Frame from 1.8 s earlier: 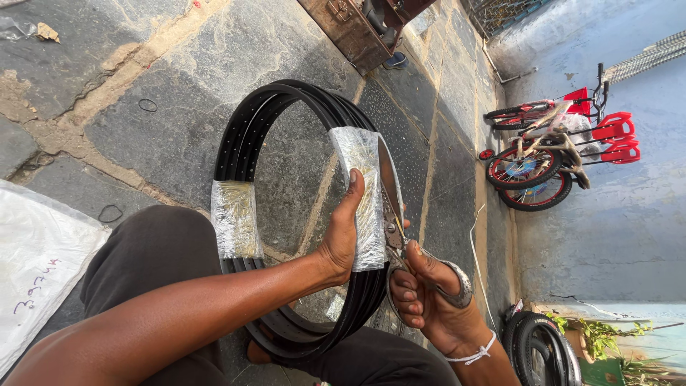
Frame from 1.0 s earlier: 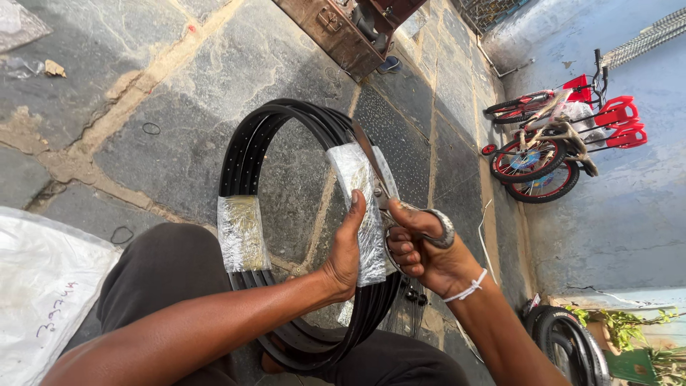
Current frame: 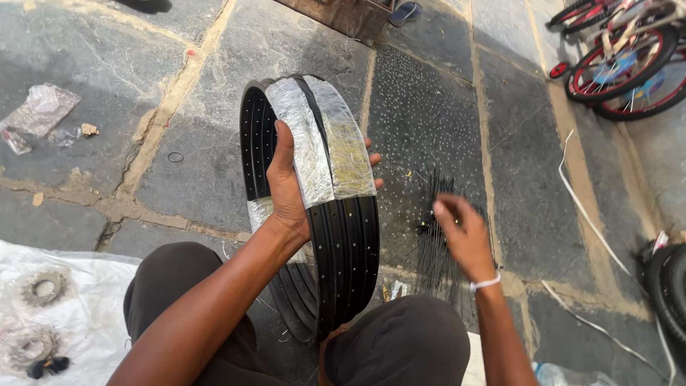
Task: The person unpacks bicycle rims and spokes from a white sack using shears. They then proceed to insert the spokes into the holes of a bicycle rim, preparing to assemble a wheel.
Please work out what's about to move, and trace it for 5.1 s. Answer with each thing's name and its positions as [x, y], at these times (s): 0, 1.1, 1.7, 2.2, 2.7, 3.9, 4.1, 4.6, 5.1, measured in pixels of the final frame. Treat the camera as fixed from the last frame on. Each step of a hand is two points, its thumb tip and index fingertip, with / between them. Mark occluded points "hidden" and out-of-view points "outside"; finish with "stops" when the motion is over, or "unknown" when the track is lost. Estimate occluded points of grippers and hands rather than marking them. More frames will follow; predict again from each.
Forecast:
bundle of black bicycle rims: [309, 209] [343, 208] [357, 201] [320, 190] [306, 186] [307, 225] [316, 221] [114, 121] [159, 143]
single black bicycle rim: hidden hidden hidden hidden hidden [366, 235] [369, 240] [380, 222] [381, 218]
clear plastic wrapping: [322, 139] [287, 133] [299, 110] [262, 227] [262, 240] hidden hidden hidden hidden
left hand: [275, 130]/[351, 125] [265, 124]/[306, 117] [303, 112]/[301, 102] [260, 238]/[257, 221] [260, 229]/[265, 218] [303, 144]/[311, 149] [315, 131]/[325, 119] [157, 23]/[149, 37] [199, 179]/[203, 157]
right hand: [437, 206]/[439, 196] [401, 153]/[382, 166] [318, 217]/[373, 149] [329, 202]/[368, 138] [319, 199]/[350, 140] [357, 192]/[396, 141] [382, 195]/[417, 151] [428, 196]/[470, 158] [420, 192]/[423, 183]

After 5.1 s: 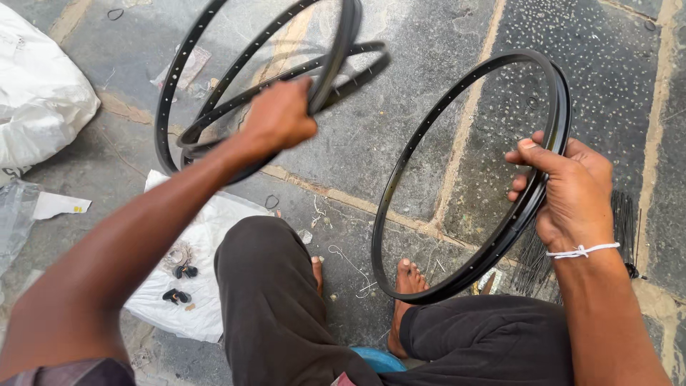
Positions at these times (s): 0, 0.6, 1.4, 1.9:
bundle of black bicycle rims: [263, 86] [292, 130] [242, 91] [258, 92]
single black bicycle rim: [472, 177] [483, 156] [467, 150] [454, 144]
left hand: [298, 122]/[304, 103] [344, 231]/[338, 194] [245, 174]/[247, 176] [376, 109]/[368, 87]
right hand: [528, 149]/[536, 139] [546, 161]/[550, 163] [543, 159]/[552, 173] [483, 141]/[495, 149]

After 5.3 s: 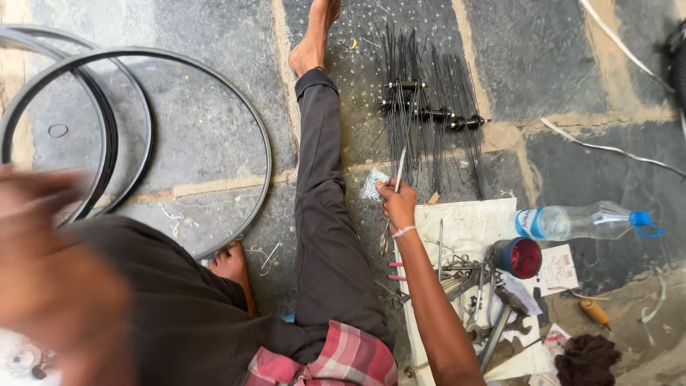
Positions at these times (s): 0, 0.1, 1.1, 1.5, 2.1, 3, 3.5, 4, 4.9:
large metal shears: [394, 198] [402, 202] [400, 245] [396, 286] [405, 314] [418, 237] [422, 241] [431, 243] [445, 277]
small clear packet of spoke nipples: [374, 186] [376, 185] [355, 209] [335, 202] [304, 192] [324, 221] [320, 220] [323, 224] [337, 233]
left hand: [0, 209]/outside [210, 192]/[204, 171] [344, 197]/[343, 192] [320, 190]/[321, 184] [293, 172]/[294, 164] [338, 222]/[316, 162] [334, 220]/[312, 159] [341, 224]/[315, 158] [355, 232]/[339, 174]
right hand: [377, 186]/[384, 187] [382, 191]/[389, 188] [394, 241]/[386, 237] [393, 301]/[391, 302] [414, 329]/[412, 329] [427, 301]/[482, 280] [430, 309]/[481, 287] [435, 300]/[489, 294] [434, 288]/[451, 288]

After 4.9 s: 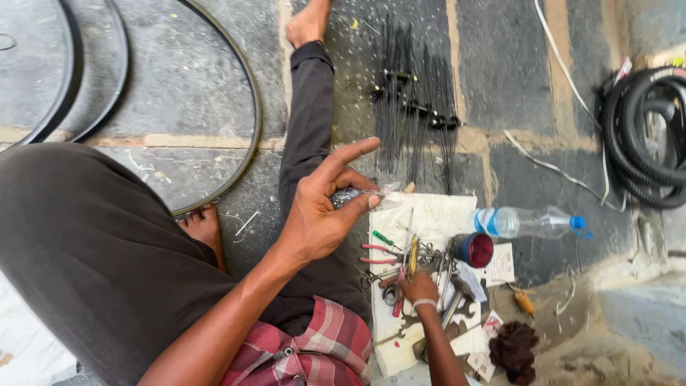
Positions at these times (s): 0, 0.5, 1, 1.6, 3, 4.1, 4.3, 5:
large metal shears: [407, 268] [426, 256] [426, 256] [426, 256] [426, 256] hidden hidden hidden
small clear packet of spoke nipples: [359, 198] [382, 231] [368, 233] [348, 185] [348, 169] stops
left hand: [377, 200]/[374, 139] [396, 235]/[406, 180] [380, 222]/[379, 195] [249, 84]/[234, 68] [244, 89]/[229, 79] [252, 93]/[231, 83] [251, 94]/[229, 84] [252, 97]/[227, 87]
right hand: [396, 277]/[409, 278] [471, 160]/[464, 163] [372, 231]/[358, 213] [351, 182]/[354, 180] [357, 161]/[359, 160] [351, 172]/[356, 169] [348, 171]/[353, 165] [347, 162]/[350, 159]

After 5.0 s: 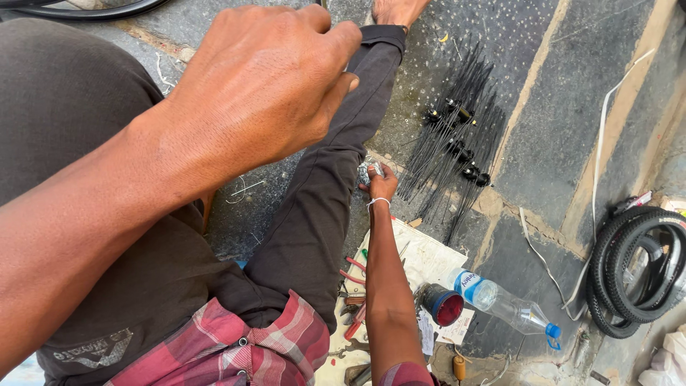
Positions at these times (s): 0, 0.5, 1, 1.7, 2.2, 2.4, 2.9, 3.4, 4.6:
left hand: [352, 84]/[331, 55] [355, 84]/[339, 52] [353, 86]/[335, 51] [352, 85]/[336, 55] [349, 83]/[335, 53] [349, 84]/[338, 50] [348, 86]/[340, 53] [350, 83]/[342, 45] [348, 84]/[330, 56]
right hand: [371, 166]/[374, 164] [376, 161]/[376, 160] [374, 164]/[380, 165] [373, 161]/[376, 167] [376, 164]/[382, 156] [375, 162]/[384, 158] [379, 159]/[378, 160] [382, 161]/[379, 159] [388, 164]/[386, 159]

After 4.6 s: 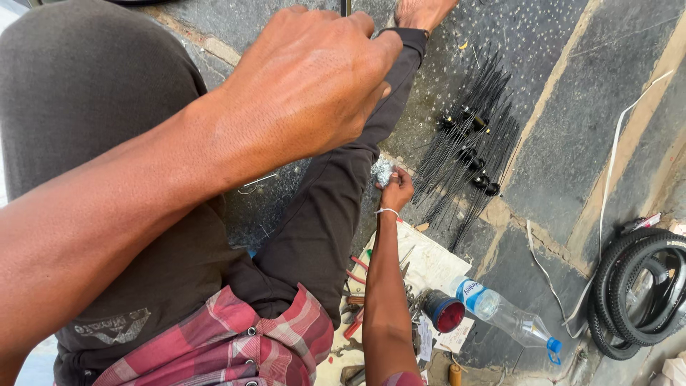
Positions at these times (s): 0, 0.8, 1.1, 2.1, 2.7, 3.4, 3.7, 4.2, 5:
small clear packet of spoke nipples: [383, 172] [381, 167] [383, 166] [392, 171] [395, 196] hidden hidden hidden hidden
black wheel hub with spokes: [476, 120] [476, 120] [476, 120] [476, 120] [476, 120] [476, 120] [467, 108] [493, 112] outside
left hand: [383, 86]/[370, 56] [383, 91]/[377, 58] [385, 92]/[381, 55] [383, 91]/[379, 57] [380, 109]/[368, 75] [290, 156]/[287, 120] [178, 160]/[179, 141] [207, 136]/[204, 122] [641, 142]/outside
right hand: [397, 171]/[395, 166] [392, 169]/[394, 166] [395, 168]/[396, 166] [402, 175]/[403, 171] [407, 207]/[407, 198] [451, 168]/[450, 174] [447, 145]/[452, 155] [468, 154]/[469, 155] [684, 175]/outside

